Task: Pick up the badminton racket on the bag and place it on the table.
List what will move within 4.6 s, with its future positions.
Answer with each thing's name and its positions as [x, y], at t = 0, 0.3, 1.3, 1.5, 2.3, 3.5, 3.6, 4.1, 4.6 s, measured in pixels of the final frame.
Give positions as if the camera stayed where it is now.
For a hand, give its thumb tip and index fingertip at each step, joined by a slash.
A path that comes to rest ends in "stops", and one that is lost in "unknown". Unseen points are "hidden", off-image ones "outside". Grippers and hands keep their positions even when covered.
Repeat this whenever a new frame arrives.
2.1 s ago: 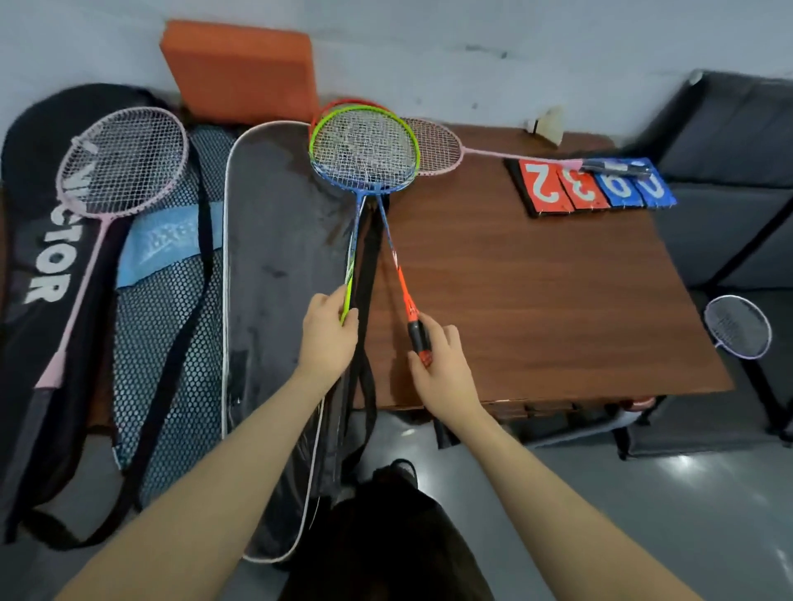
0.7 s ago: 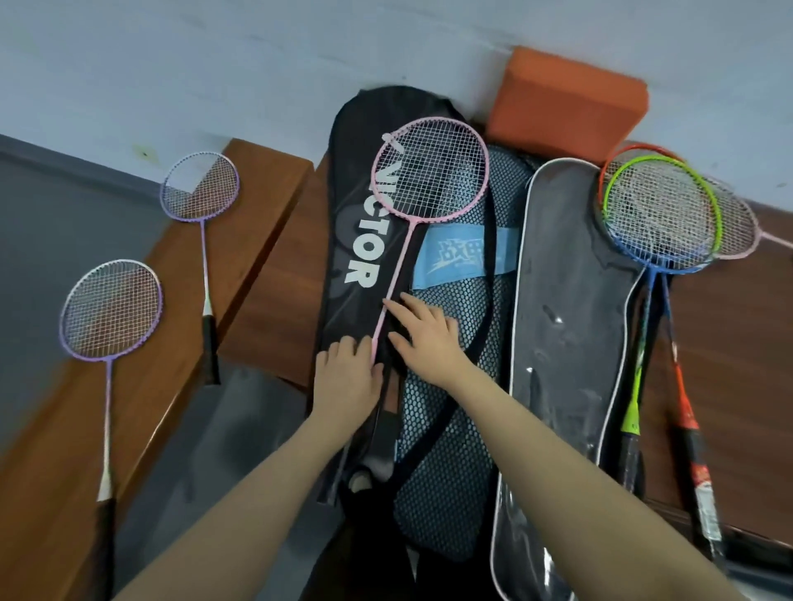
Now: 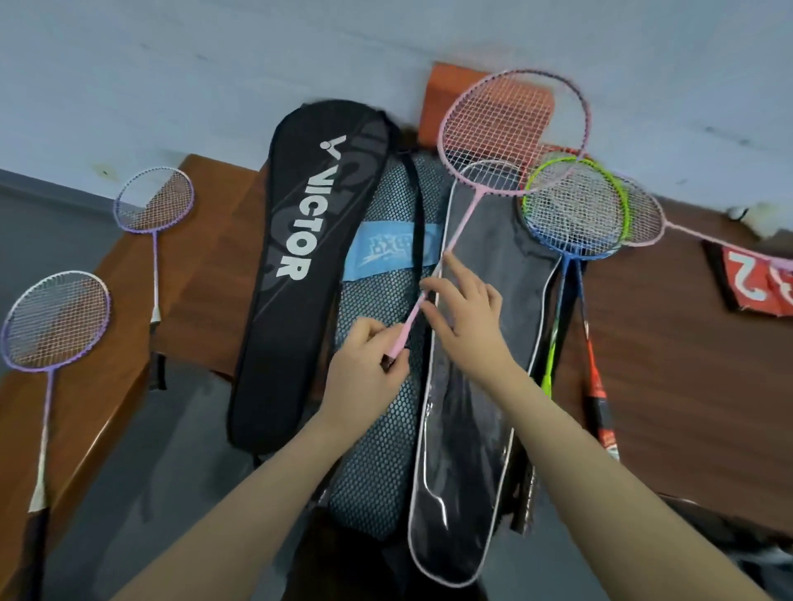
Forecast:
pink badminton racket with dark grip: [456, 235] [592, 282] [591, 274] [589, 278] [589, 278] [608, 290] [610, 292] [615, 296] [665, 316]
pink badminton racket with labeled grip: [706, 238] [706, 238] [706, 238] [706, 238] [694, 305] [721, 330] [692, 322] [624, 323] [669, 338]
left hand: [405, 349]/[407, 325] [558, 398]/[555, 377] [617, 312]/[596, 280] [628, 276]/[615, 245] [594, 308]/[574, 276] [586, 345]/[572, 311] [585, 349]/[569, 318] [583, 367]/[567, 335] [707, 415]/[671, 391]
right hand: [425, 302]/[422, 287] [572, 337]/[566, 315] [657, 289]/[650, 273] [672, 252]/[679, 230] [691, 288]/[686, 285] [717, 301]/[707, 291] [686, 294]/[682, 285] [612, 315]/[609, 291] [771, 398]/[753, 380]

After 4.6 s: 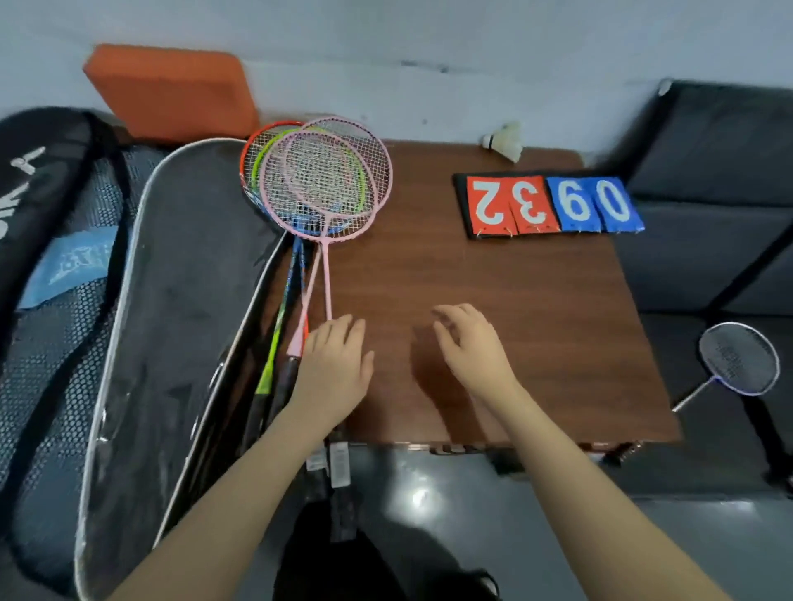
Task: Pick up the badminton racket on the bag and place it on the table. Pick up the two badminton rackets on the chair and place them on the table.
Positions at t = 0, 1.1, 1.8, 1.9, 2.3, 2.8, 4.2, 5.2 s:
purple and white badminton racket: [696, 392] [696, 392] [696, 392] [696, 392] [710, 390] [780, 372] outside [235, 267]
purple and white badminton racket: hidden outside outside outside outside outside outside [337, 253]
left hand: [368, 357]/[357, 339] [722, 477]/[703, 470] [712, 414]/[694, 392] [700, 415]/[684, 391] [687, 419]/[695, 398] [754, 403]/[760, 385] [770, 538]/[776, 490] [246, 343]/[262, 314]
right hand: [438, 322]/[433, 307] outside outside outside [786, 448]/outside outside outside [355, 399]/[368, 339]

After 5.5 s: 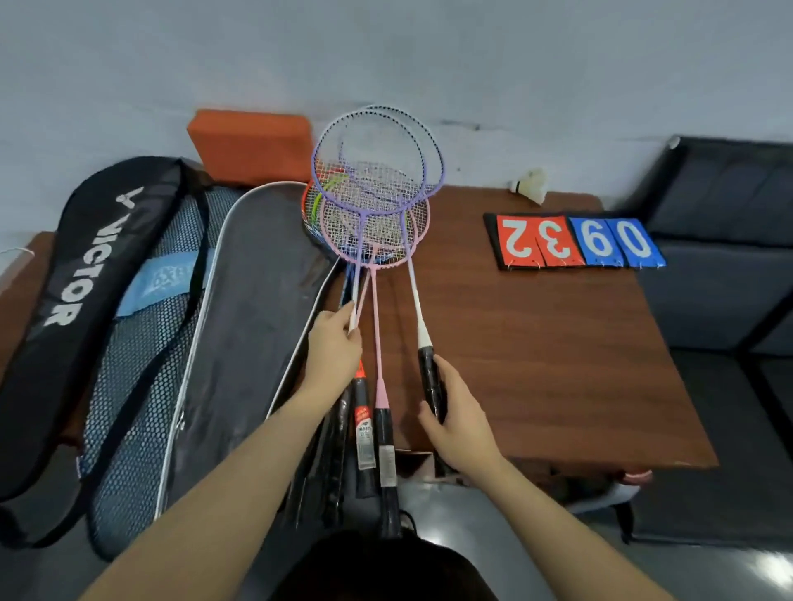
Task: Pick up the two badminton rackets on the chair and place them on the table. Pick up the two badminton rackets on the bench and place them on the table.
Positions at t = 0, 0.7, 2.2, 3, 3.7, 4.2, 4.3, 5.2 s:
purple and white badminton racket: [358, 266] [359, 298] [366, 304] stops
purple and white badminton racket: [410, 263] [385, 295] stops
left hand: [349, 328]/[355, 300] [355, 350]/[352, 325] outside outside outside outside outside outside
right hand: [421, 402]/[434, 353] [391, 414]/[405, 371] outside outside outside outside outside outside

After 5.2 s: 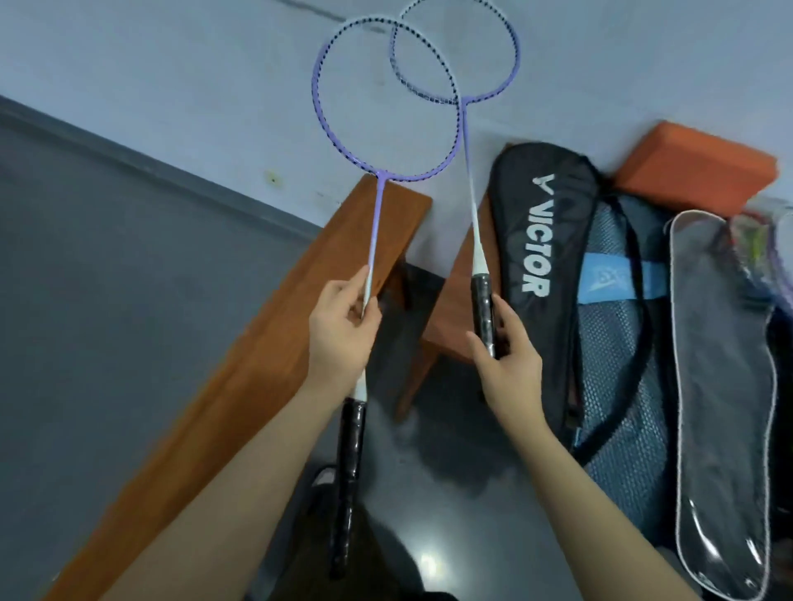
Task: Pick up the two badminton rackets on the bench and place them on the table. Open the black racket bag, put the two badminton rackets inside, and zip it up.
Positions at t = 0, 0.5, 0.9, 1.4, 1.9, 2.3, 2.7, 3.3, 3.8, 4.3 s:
purple and white badminton racket: [373, 248] [685, 287] outside outside outside outside outside outside outside outside
purple and white badminton racket: [468, 161] outside outside outside outside outside outside outside outside outside
left hand: [371, 301]/[366, 264] [710, 364]/[721, 316] outside outside outside outside outside outside outside [700, 375]/[661, 358]
right hand: [469, 334]/[490, 295] outside outside outside outside outside outside outside outside [752, 373]/[733, 357]

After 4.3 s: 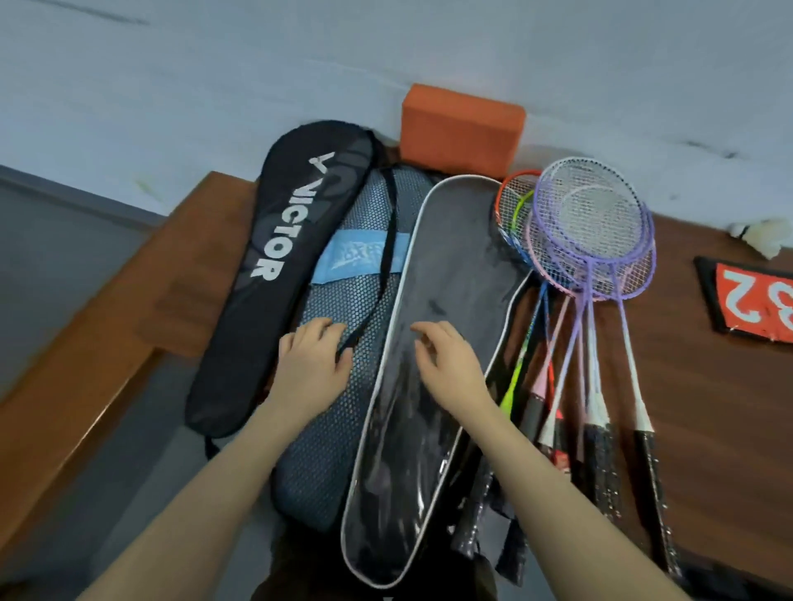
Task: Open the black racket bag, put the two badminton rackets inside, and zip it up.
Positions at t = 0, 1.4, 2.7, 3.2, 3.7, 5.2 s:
purple and white badminton racket: [595, 337] [595, 337] [595, 337] [595, 337] [595, 337] [630, 334]
purple and white badminton racket: [624, 325] [624, 325] [624, 325] [624, 325] [624, 325] [644, 323]
black Victor racket bag: [273, 263] [293, 305] [334, 283] [446, 290] [480, 318] [482, 311]
left hand: [350, 349]/[340, 334] [295, 265]/[294, 248] [267, 233]/[273, 196] [452, 268]/[467, 241] [522, 312]/[538, 291] [532, 314]/[544, 290]
right hand: [418, 342]/[412, 326] [284, 327]/[281, 299] [343, 251]/[340, 214] [504, 312]/[509, 282] [599, 358]/[613, 343] [632, 342]/[647, 311]

